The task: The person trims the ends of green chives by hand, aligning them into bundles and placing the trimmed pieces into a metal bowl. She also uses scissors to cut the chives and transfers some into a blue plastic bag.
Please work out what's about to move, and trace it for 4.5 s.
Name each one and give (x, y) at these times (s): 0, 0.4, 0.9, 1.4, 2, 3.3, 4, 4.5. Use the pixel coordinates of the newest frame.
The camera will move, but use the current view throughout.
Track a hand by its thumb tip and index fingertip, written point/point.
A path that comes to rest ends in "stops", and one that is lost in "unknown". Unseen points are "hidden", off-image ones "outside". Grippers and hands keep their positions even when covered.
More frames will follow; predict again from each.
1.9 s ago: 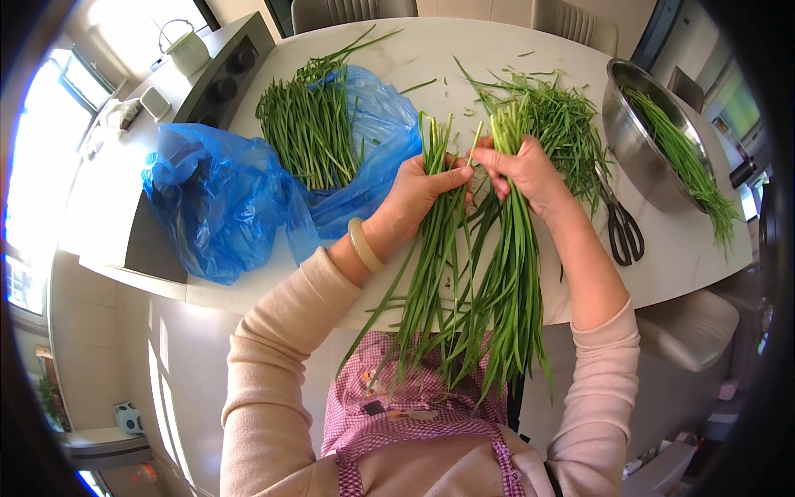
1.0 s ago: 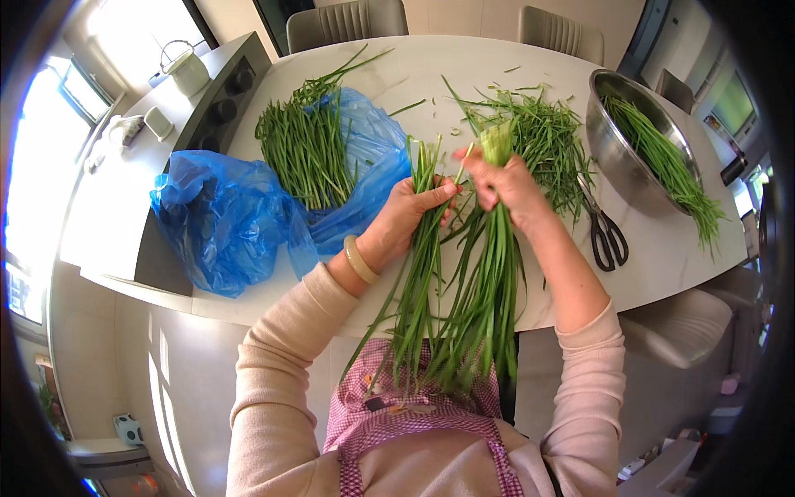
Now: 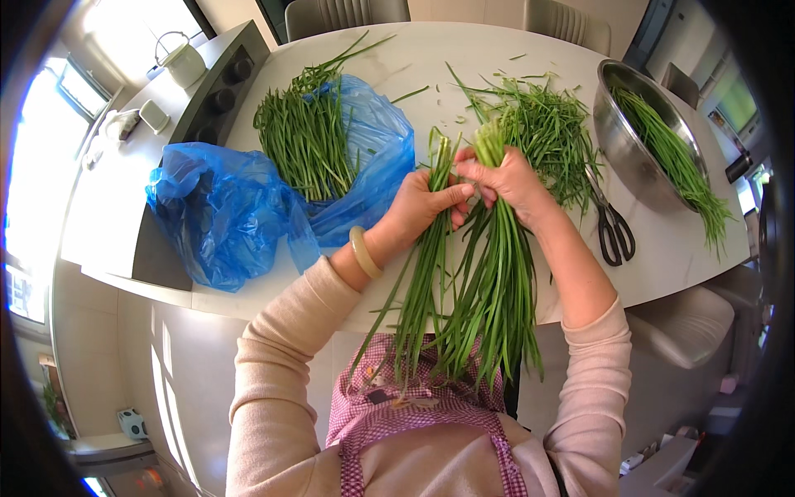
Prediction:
left hand: (470, 183)/(471, 191) (456, 168)/(467, 186) (450, 164)/(465, 177) (458, 177)/(456, 179) (459, 176)/(460, 181) (464, 179)/(472, 186) (464, 180)/(469, 181) (461, 176)/(465, 179)
right hand: (465, 165)/(465, 166) (495, 132)/(497, 135) (481, 148)/(477, 157) (487, 150)/(489, 154) (474, 152)/(470, 160) (485, 138)/(481, 145) (479, 150)/(477, 153) (480, 156)/(481, 160)

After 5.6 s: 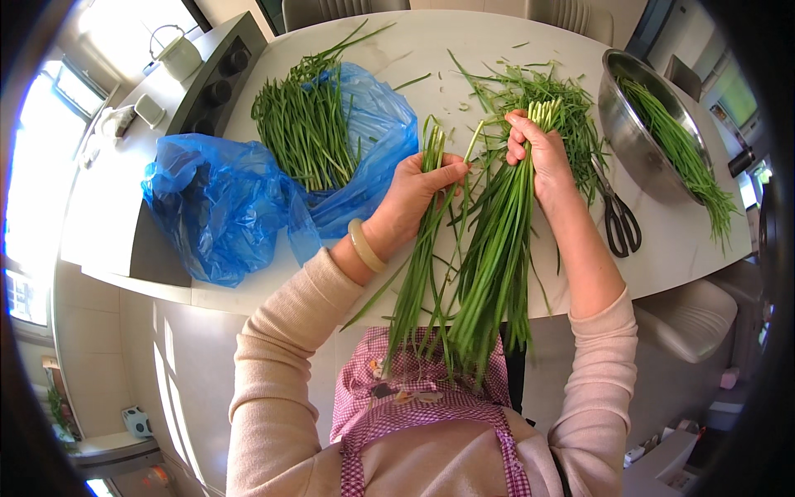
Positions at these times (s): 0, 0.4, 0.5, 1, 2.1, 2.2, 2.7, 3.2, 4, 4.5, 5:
right hand: (506, 116)/(506, 118) (490, 126)/(488, 135) (505, 113)/(500, 124) (472, 144)/(479, 151) (474, 141)/(477, 143) (475, 142)/(479, 143) (480, 133)/(477, 144) (480, 137)/(483, 138) (489, 127)/(486, 134) (489, 134)/(483, 138) (479, 140)/(483, 150)

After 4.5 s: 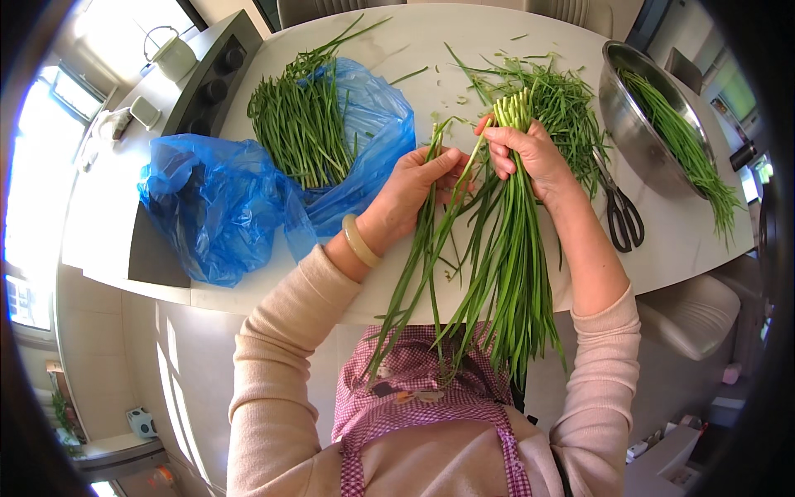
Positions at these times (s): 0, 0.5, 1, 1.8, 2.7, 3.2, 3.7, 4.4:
left hand: (453, 148)/(468, 162) (453, 149)/(468, 161) (466, 162)/(472, 179) (459, 157)/(464, 162) (456, 152)/(462, 160) stops
right hand: (489, 127)/(483, 132) (479, 134)/(483, 144) (472, 143)/(468, 146) (481, 133)/(481, 138) (474, 133)/(474, 135) (474, 133)/(475, 138) (477, 133)/(475, 138) (472, 138)/(473, 142)

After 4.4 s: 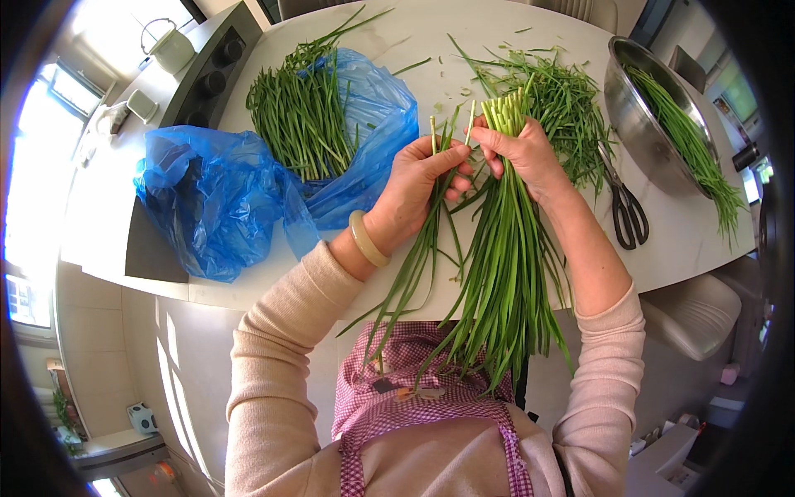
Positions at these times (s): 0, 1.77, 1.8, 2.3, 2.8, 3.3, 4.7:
left hand: (463, 149)/(464, 149) (457, 143)/(462, 145) (457, 143)/(462, 145) (469, 148)/(474, 156) (444, 132)/(465, 143) (472, 162)/(469, 156) (460, 146)/(469, 154)
right hand: (477, 130)/(477, 134) (495, 111)/(495, 116) (495, 112)/(495, 116) (489, 117)/(484, 121) (496, 110)/(496, 117) (467, 136)/(468, 136) (481, 135)/(478, 137)

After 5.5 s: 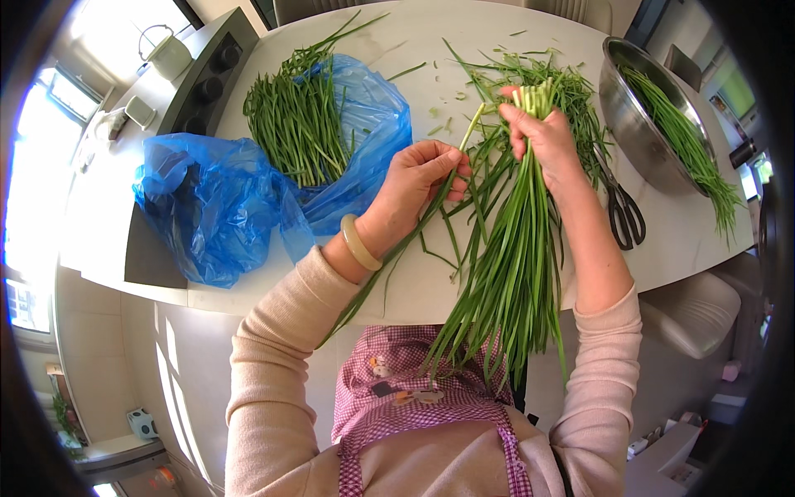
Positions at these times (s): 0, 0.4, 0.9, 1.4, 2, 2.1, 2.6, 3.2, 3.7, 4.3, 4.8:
thick bundle of green chives: (520, 227) (511, 231) (511, 231) (515, 228) (514, 230) (512, 230) (499, 231) (497, 232) (498, 233) (495, 224) (360, 213)
left hand: (455, 151)/(461, 160) (461, 154)/(463, 162) (462, 155)/(468, 166) (455, 153)/(469, 163) (457, 151)/(468, 161) (458, 151)/(468, 161) (458, 151)/(463, 159) (460, 151)/(460, 158) (457, 147)/(462, 156) (531, 219)/(524, 184) (395, 156)/(395, 141)
right hand: (501, 107)/(501, 109) (473, 131)/(474, 137) (480, 130)/(477, 131) (503, 106)/(502, 110) (476, 126)/(473, 128) (478, 125)/(478, 127) (483, 115)/(480, 122) (483, 118)/(485, 127) (484, 114)/(483, 129) (539, 70)/(498, 86) (439, 220)/(425, 179)

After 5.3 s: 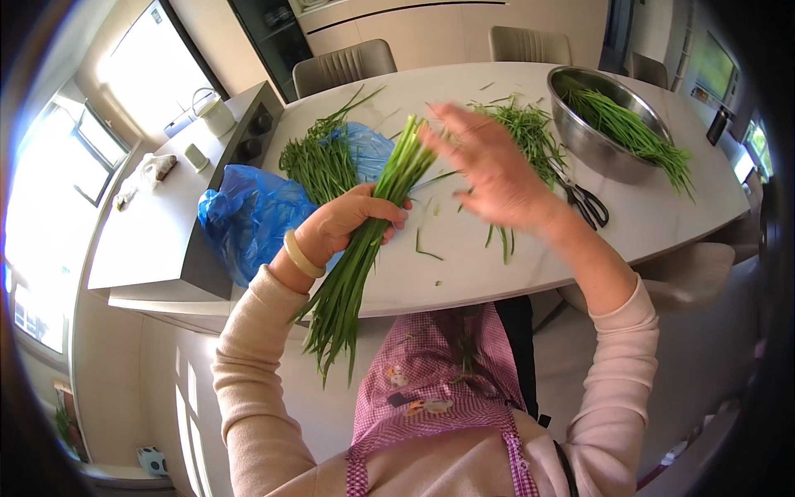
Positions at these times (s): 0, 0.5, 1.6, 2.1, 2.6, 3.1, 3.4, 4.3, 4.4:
thick bundle of green chives: (368, 236) (427, 183) (465, 178) (461, 129) (464, 134) (411, 217) (430, 225) (422, 286) (421, 285)
left hand: (405, 214)/(408, 209) (427, 185)/(423, 159) (478, 199)/(471, 184) (482, 175)/(474, 164) (470, 174)/(467, 169) (442, 282)/(442, 244) (444, 324)/(459, 251) (453, 259)/(449, 260) (451, 258)/(448, 259)
right hand: (459, 176)/(428, 134) (460, 190)/(460, 180) (444, 210)/(437, 189) (443, 205)/(439, 179) (441, 215)/(438, 191) (486, 201)/(491, 188) (493, 187)/(499, 187) (513, 193)/(495, 191) (501, 202)/(485, 207)

